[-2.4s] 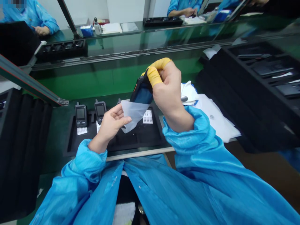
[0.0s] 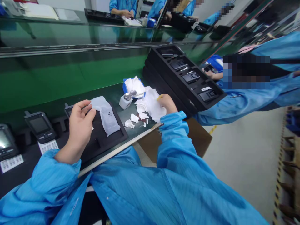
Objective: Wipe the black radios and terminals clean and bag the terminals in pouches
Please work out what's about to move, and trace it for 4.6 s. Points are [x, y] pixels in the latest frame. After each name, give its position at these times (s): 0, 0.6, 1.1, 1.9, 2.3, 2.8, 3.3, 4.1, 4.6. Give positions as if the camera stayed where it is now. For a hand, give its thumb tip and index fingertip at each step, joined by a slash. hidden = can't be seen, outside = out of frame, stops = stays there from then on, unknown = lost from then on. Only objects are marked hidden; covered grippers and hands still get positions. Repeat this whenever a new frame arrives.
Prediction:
black handheld terminal with screen: [70, 111] [70, 111] [78, 116] [86, 121] [89, 100] [81, 80] [73, 96] [74, 104] [75, 111]
white translucent pouch: hidden [144, 87] [84, 128] [64, 138] [62, 139] [64, 133] [61, 137] [65, 135] [71, 125]
left hand: [97, 109]/[89, 102] [109, 113]/[104, 107] [52, 117]/[64, 116] [44, 132]/[57, 130] [49, 127]/[54, 124] [65, 127]/[61, 125] [64, 131]/[59, 127] [65, 128]/[67, 126] [48, 111]/[60, 108]

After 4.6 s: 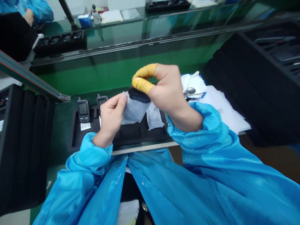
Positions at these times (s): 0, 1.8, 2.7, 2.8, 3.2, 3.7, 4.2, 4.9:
black handheld terminal with screen: [102, 103] [102, 103] [105, 109] [105, 109] [84, 71] [89, 84] [80, 86] [85, 94]
white translucent pouch: [135, 110] [124, 118] stops
white translucent pouch: hidden [172, 103] [84, 119] [92, 119] [100, 118] [99, 120] [101, 120] [104, 122]
left hand: [127, 94]/[130, 94] [149, 104]/[153, 101] [77, 115]/[81, 116] [75, 116]/[80, 116] [89, 116]/[89, 115] [90, 116]/[91, 116] [84, 112]/[90, 121] [88, 113]/[93, 121]
right hand: [132, 79]/[132, 81] [168, 100]/[160, 103] [98, 98]/[100, 100] [100, 99]/[101, 100] [86, 34]/[84, 35] [90, 44]/[89, 51] [82, 49]/[78, 53] [86, 61]/[79, 64]

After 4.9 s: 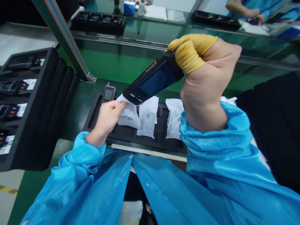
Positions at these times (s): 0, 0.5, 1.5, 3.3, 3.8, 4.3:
black handheld terminal with screen: [154, 80] [163, 68] [151, 92] hidden hidden hidden
white translucent pouch: [128, 113] [129, 107] [140, 107] [126, 115] stops
white translucent pouch: hidden hidden hidden [243, 138] outside [147, 107]
left hand: [130, 100]/[126, 110] [130, 101]/[128, 106] [137, 94]/[134, 107] unknown
right hand: [175, 42]/[172, 44] [207, 28]/[196, 27] [143, 72]/[142, 77] [250, 134]/[253, 135] outside unknown

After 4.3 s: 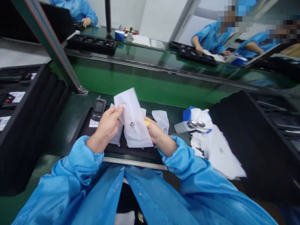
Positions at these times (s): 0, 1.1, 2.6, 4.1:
white translucent pouch: [133, 120] [61, 138] [81, 136] [94, 121]
left hand: [128, 105]/[127, 106] [87, 121]/[85, 122] [92, 118]/[94, 123] [88, 94]/[90, 100]

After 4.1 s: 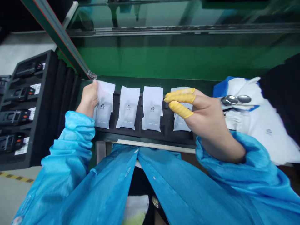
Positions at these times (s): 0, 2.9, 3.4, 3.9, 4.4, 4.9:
white translucent pouch: [104, 104] [127, 115] [127, 115] [127, 115] hidden hidden
black foam four-slot tray: hidden hidden hidden [226, 85] [143, 110] [142, 106]
black radio with belt clip: hidden hidden hidden [131, 33] [104, 105] [107, 104]
black radio with belt clip: hidden hidden hidden [183, 54] [134, 109] [140, 105]
black radio with belt clip: hidden hidden hidden [229, 82] [159, 113] [159, 112]
black radio with belt clip: hidden hidden outside outside [192, 116] [191, 112]
left hand: [96, 78]/[99, 85] outside unknown

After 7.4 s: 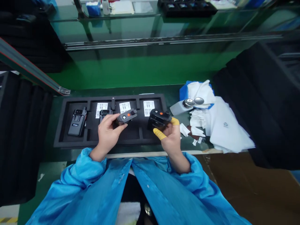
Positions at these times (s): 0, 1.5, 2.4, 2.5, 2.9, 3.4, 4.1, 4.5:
black radio with belt clip: [77, 122] [77, 122] [77, 122] [77, 122] [77, 122] [80, 120] [67, 122] [66, 123]
black radio with belt clip: [105, 116] [105, 116] [105, 116] [105, 116] [105, 116] [105, 116] [89, 126] [89, 123]
black radio with belt clip: [127, 117] [118, 122] [124, 103] [125, 101] [126, 107] stops
black radio with belt clip: [160, 119] [159, 124] [156, 102] [155, 101] [150, 103] stops
left hand: [126, 123]/[122, 117] [113, 119]/[124, 110] [126, 101]/[126, 97] [127, 98]/[126, 96] [116, 107]/[113, 99] [87, 128]/[72, 113] [65, 129]/[71, 116] [71, 132]/[72, 120]
right hand: [153, 128]/[163, 120] [159, 126]/[154, 119] [153, 105]/[157, 94] [153, 103]/[157, 91] [152, 108]/[153, 96] [103, 136]/[111, 126] [91, 138]/[94, 122] [87, 133]/[93, 120]

